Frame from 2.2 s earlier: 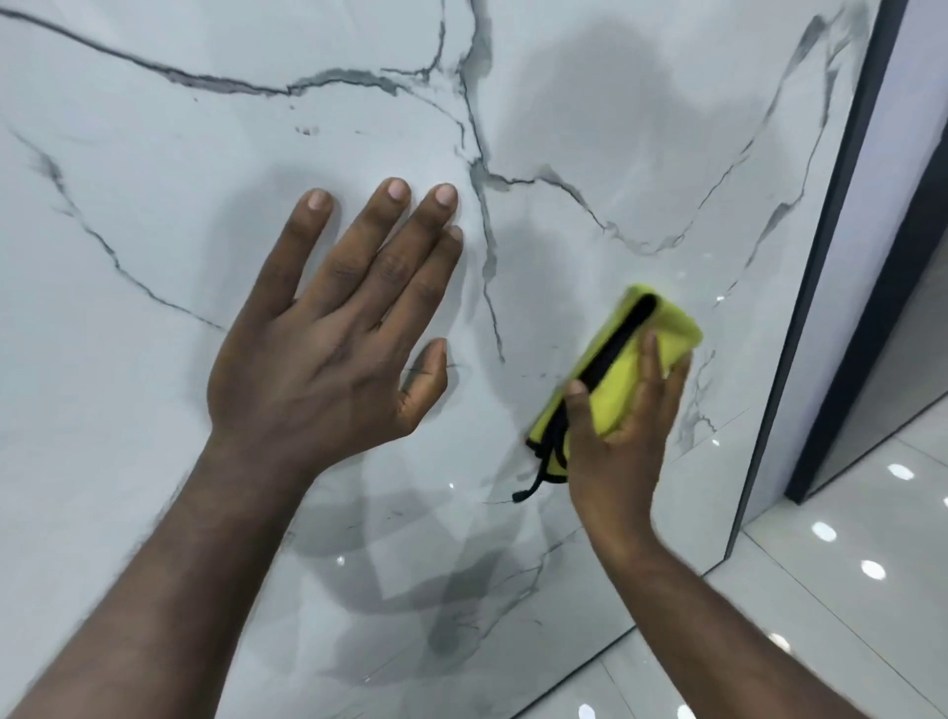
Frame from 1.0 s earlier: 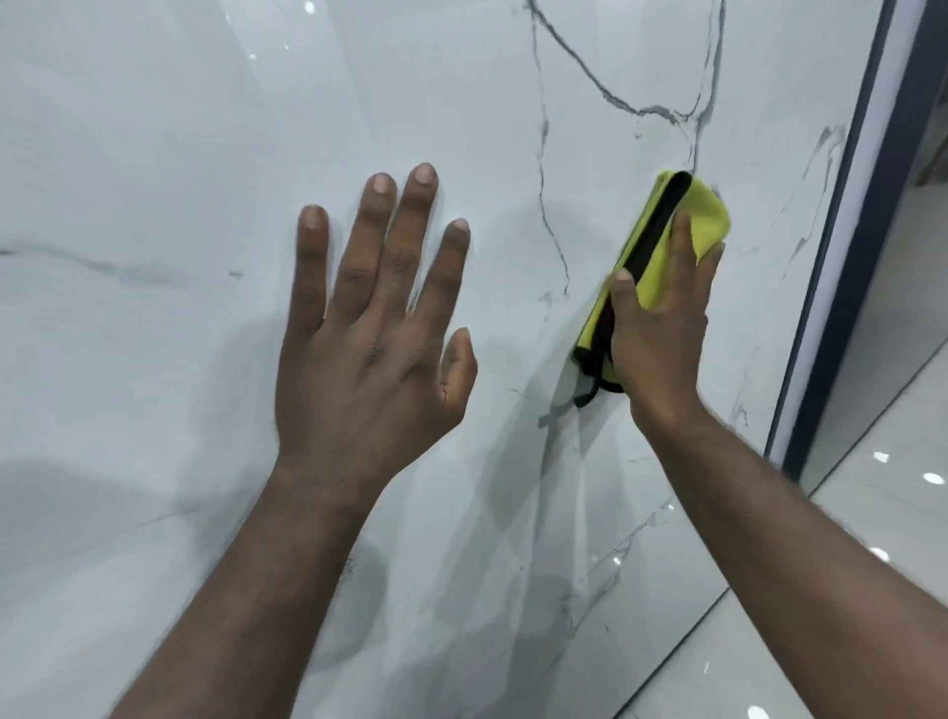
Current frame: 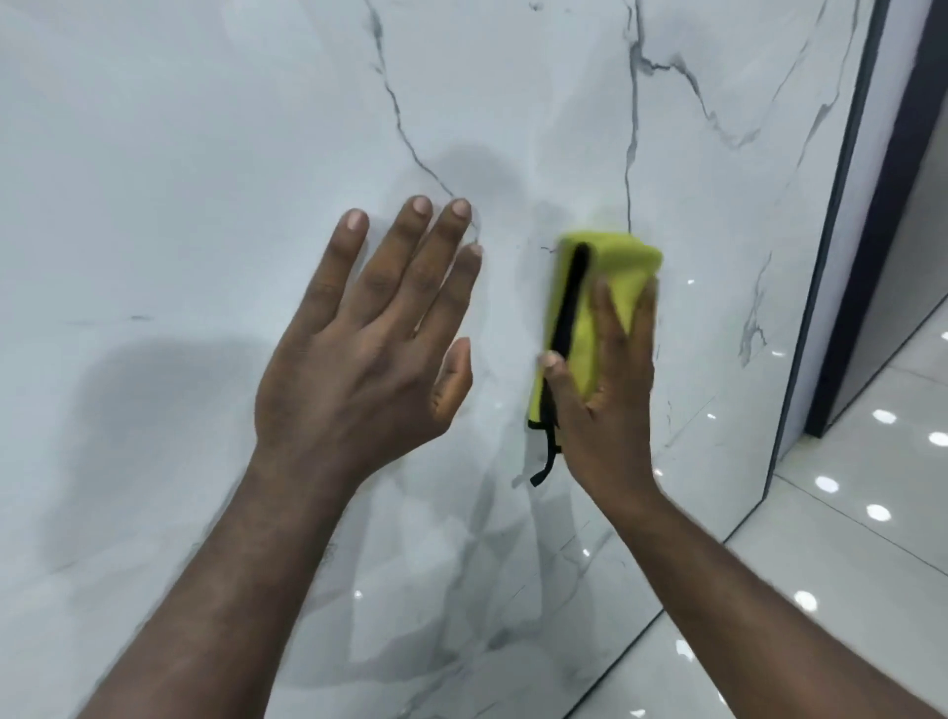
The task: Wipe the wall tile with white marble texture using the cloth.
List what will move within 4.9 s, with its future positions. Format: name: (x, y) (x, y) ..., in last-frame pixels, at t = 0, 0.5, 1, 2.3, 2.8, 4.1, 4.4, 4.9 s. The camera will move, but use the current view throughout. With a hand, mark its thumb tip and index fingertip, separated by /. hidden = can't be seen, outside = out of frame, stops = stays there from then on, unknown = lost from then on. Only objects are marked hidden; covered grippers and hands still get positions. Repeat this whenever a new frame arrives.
yellow cloth with black trim: (594, 329) (614, 315) (659, 209) (464, 479) (486, 487) (201, 507) (60, 576) (244, 618)
left hand: (443, 321)/(450, 228) (445, 324)/(448, 236) (435, 321)/(429, 232) (210, 521)/(184, 438) (251, 526)/(232, 451) outside outside outside
right hand: (558, 352)/(605, 282) (578, 336)/(637, 263) (609, 225)/(680, 149) (427, 468)/(489, 408) (457, 487)/(522, 432) (194, 547)/(160, 475) (63, 592)/(15, 522) (237, 627)/(266, 584)

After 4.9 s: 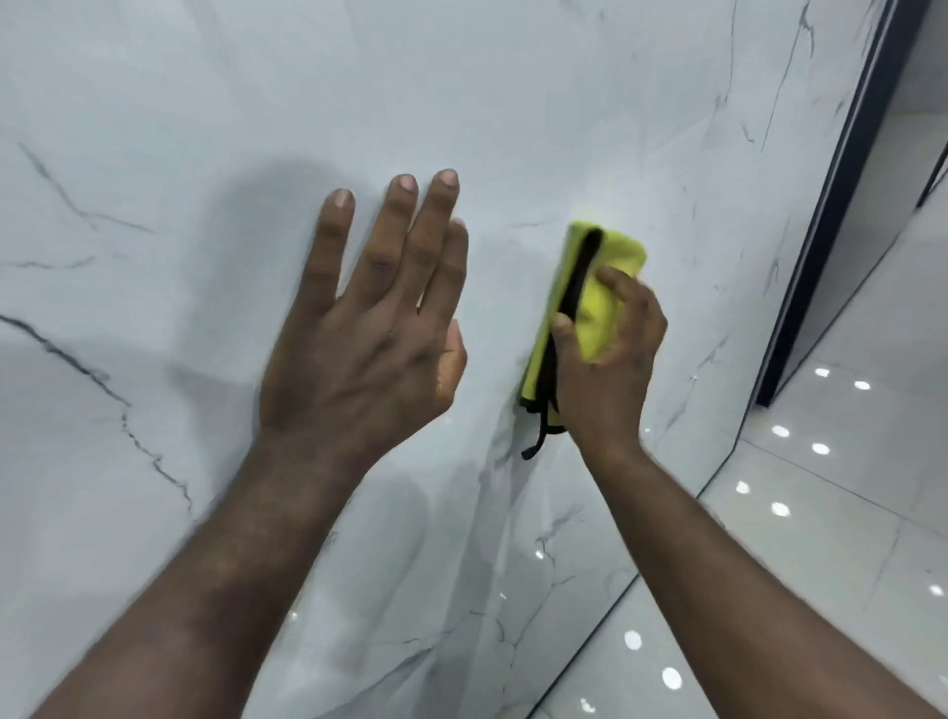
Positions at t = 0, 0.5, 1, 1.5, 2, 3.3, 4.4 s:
yellow cloth with black trim: (584, 322) (594, 363) (607, 389) (546, 347) (419, 346) (489, 429) (447, 350)
left hand: (433, 307)/(436, 213) (467, 343)/(479, 269) (462, 340)/(479, 272) (407, 350)/(403, 284) (74, 451)/(29, 340) (307, 451)/(310, 348) (195, 470)/(155, 360)
right hand: (578, 328)/(615, 287) (591, 359)/(628, 330) (585, 372)/(621, 349) (538, 345)/(575, 296) (364, 341)/(422, 274) (476, 421)/(524, 375) (425, 354)/(462, 290)

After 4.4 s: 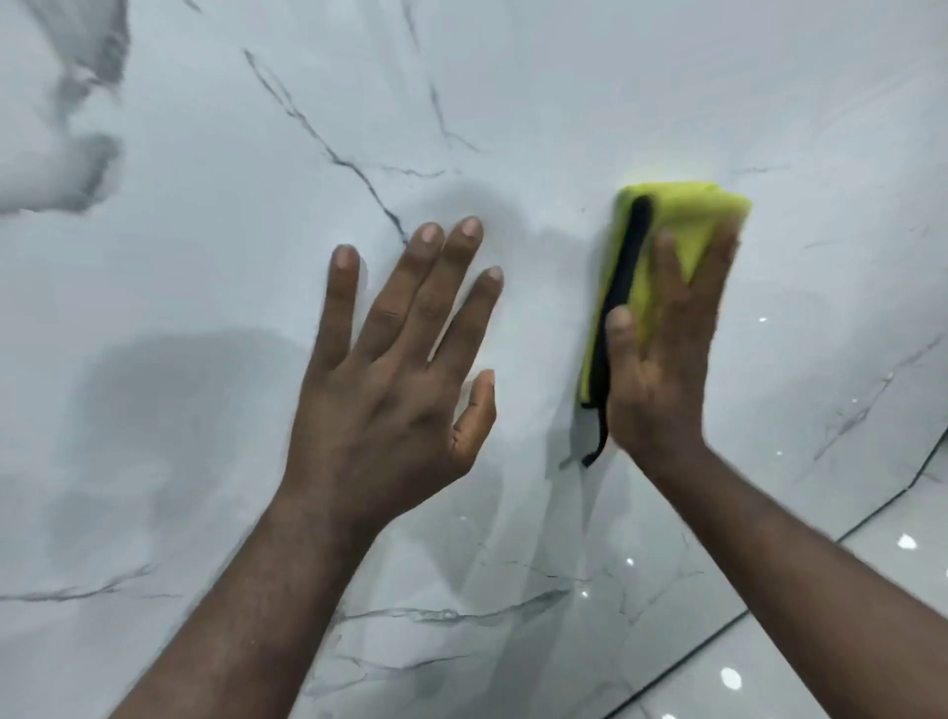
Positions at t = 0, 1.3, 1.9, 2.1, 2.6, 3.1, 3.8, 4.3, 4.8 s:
yellow cloth with black trim: (656, 289) (506, 479) (549, 489) (558, 491) (464, 445) (211, 431) (348, 549) (347, 622) (271, 581)
left hand: (460, 357)/(456, 259) (310, 510)/(315, 432) (322, 501)/(323, 430) (320, 502)/(323, 433) (270, 506)/(246, 427) (48, 602)/outside (88, 637)/(62, 577) (101, 638)/(78, 574) outside
right hand: (634, 291)/(680, 232) (481, 461)/(545, 423) (524, 473)/(589, 444) (531, 477)/(598, 446) (443, 454)/(498, 393) (194, 491)/(170, 411) (328, 571)/(391, 528) (337, 616)/(389, 580) (222, 603)/(257, 537)

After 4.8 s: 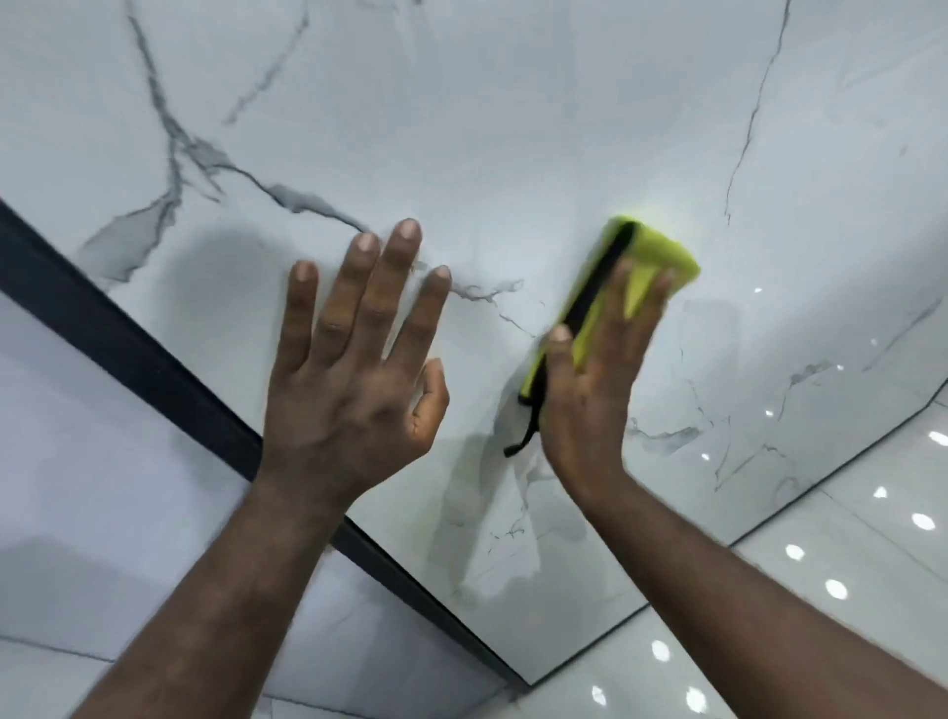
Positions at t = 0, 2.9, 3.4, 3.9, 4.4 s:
yellow cloth with black trim: (607, 308) (474, 576) (502, 554) (509, 468) (545, 438)
right hand: (548, 338)/(595, 273) (463, 579)/(520, 578) (497, 527)/(547, 531) (492, 468)/(566, 443) (507, 435)/(580, 399)

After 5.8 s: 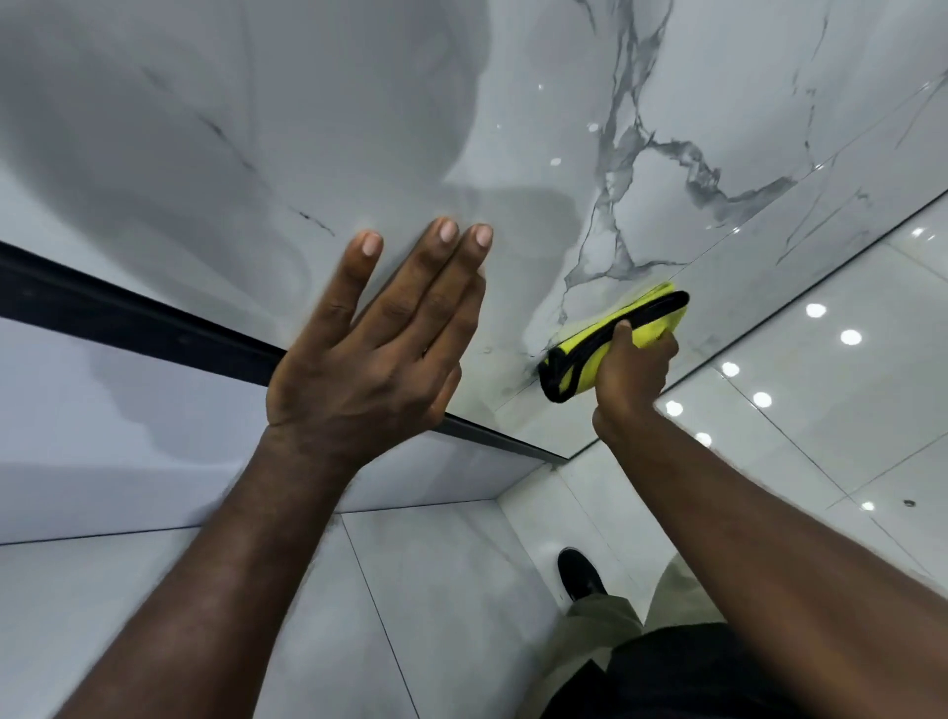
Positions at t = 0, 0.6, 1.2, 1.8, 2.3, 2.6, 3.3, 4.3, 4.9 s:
yellow cloth with black trim: (610, 340) (683, 179) (667, 46) (672, 59) (686, 238) (684, 253) (747, 175) outside (845, 101)
left hand: (431, 315)/(463, 247) (444, 217)/(456, 112) (407, 159)/outside (495, 132)/outside (557, 171)/(630, 47) (552, 172)/(602, 70) (566, 181)/(602, 82) (652, 19)/outside (698, 71)/outside
right hand: (622, 308)/(668, 304) (662, 172)/(760, 111) (633, 34)/outside (678, 77)/(776, 1) (703, 230)/(754, 208) (688, 266)/(742, 227) (753, 150)/(843, 93) outside (889, 45)/(935, 41)

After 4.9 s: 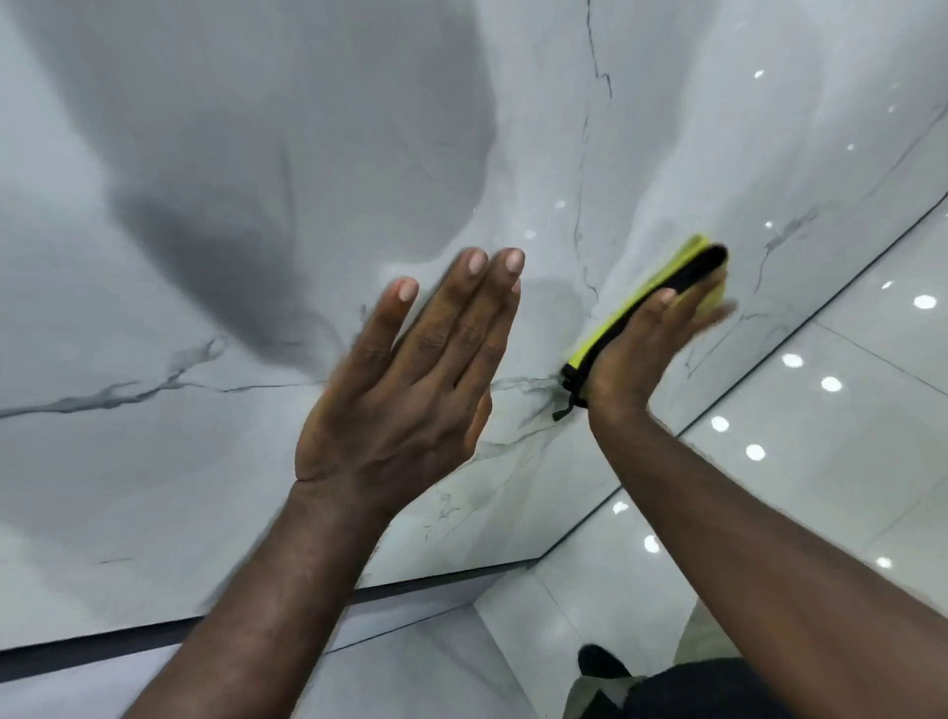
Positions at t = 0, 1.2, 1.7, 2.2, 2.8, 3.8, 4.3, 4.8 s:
yellow cloth with black trim: (646, 316) (612, 234) (663, 182) (722, 200) (671, 334) (778, 73) (796, 17) (787, 155)
left hand: (466, 362)/(507, 275) (442, 364)/(431, 252) (421, 347)/(401, 227) (611, 228)/(621, 110) (598, 279)/(643, 202) (550, 252)/(549, 96) (577, 208)/(585, 55) (667, 165)/(700, 45)
right hand: (660, 285)/(706, 269) (611, 205)/(697, 121) (645, 105)/(753, 16) (725, 171)/(800, 124) (677, 312)/(729, 299) (770, 55)/outside (792, 28)/outside (795, 133)/(876, 85)

